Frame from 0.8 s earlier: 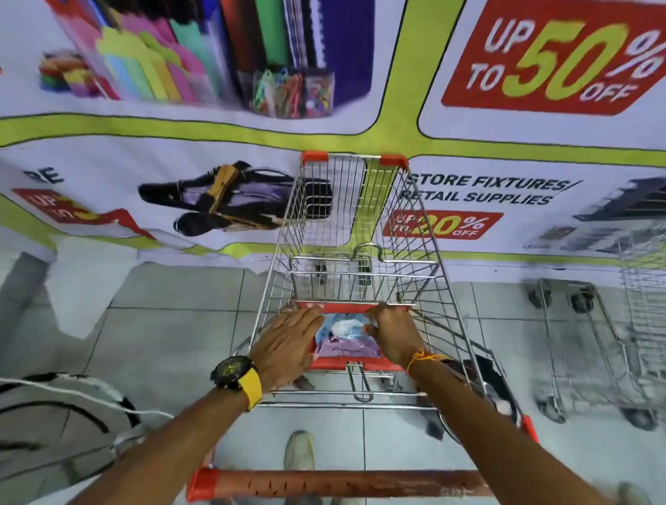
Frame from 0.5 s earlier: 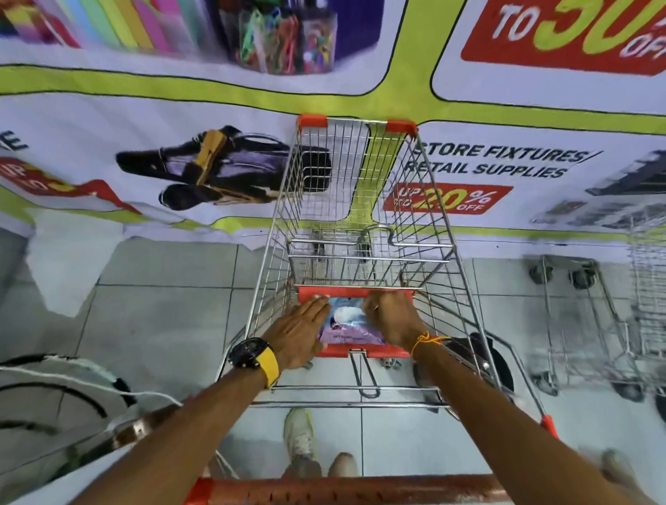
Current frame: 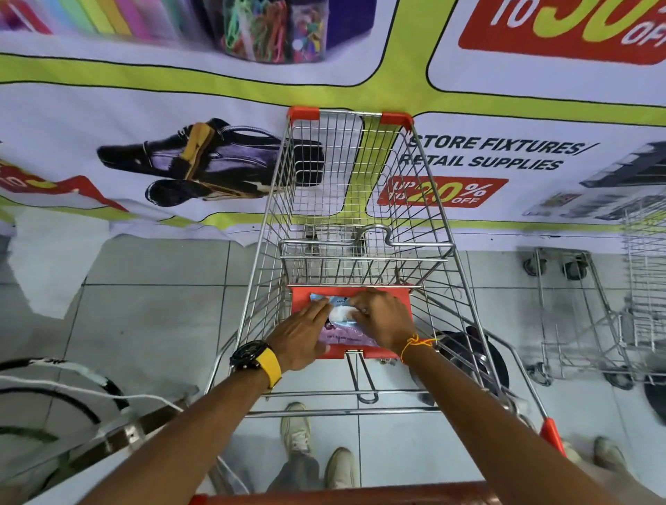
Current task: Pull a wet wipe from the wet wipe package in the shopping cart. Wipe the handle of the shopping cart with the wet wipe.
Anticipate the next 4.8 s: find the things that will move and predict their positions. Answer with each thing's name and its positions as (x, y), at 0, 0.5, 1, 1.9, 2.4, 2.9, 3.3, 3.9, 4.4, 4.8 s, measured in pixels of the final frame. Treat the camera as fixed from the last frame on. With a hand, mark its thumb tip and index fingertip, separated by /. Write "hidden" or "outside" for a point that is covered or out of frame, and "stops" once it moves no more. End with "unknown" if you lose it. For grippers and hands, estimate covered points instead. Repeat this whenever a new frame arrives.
white wet wipe: (342, 313) (348, 314) (351, 315) (368, 316) (396, 423) outside (369, 500) outside outside outside
left hand: (329, 340)/(329, 298) (329, 341)/(330, 300) (327, 346)/(329, 302) (345, 346)/(338, 284) (361, 425)/(371, 432) (374, 483)/outside outside outside outside (211, 495)/(219, 393)
right hand: (350, 311)/(351, 308) (373, 314)/(359, 308) (377, 317)/(365, 312) (390, 297)/(392, 317) (437, 371)/(430, 394) outside/(392, 500) (428, 486)/(414, 483) outside/(454, 502) outside/(316, 487) outside/(246, 483)

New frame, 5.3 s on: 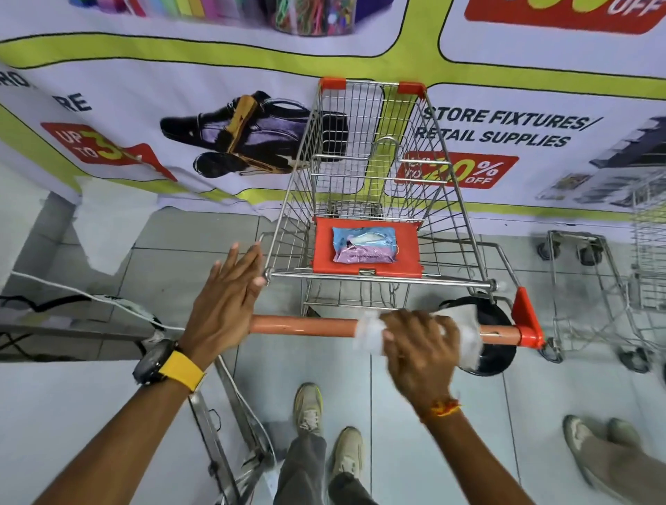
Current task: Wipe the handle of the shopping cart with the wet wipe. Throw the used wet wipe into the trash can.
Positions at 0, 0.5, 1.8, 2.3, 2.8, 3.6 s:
white wet wipe: (418, 334) (404, 337) (335, 331) (523, 314) (628, 324) (657, 336)
left hand: (260, 278)/(260, 248) (265, 280)/(262, 252) (271, 287)/(264, 256) (298, 285)/(286, 249) (486, 246)/(478, 199) (594, 250)/(587, 213)
right hand: (392, 327)/(388, 313) (376, 323)/(369, 313) (307, 330)/(301, 313) (521, 326)/(518, 297) (646, 351)/(639, 345) outside/(663, 347)

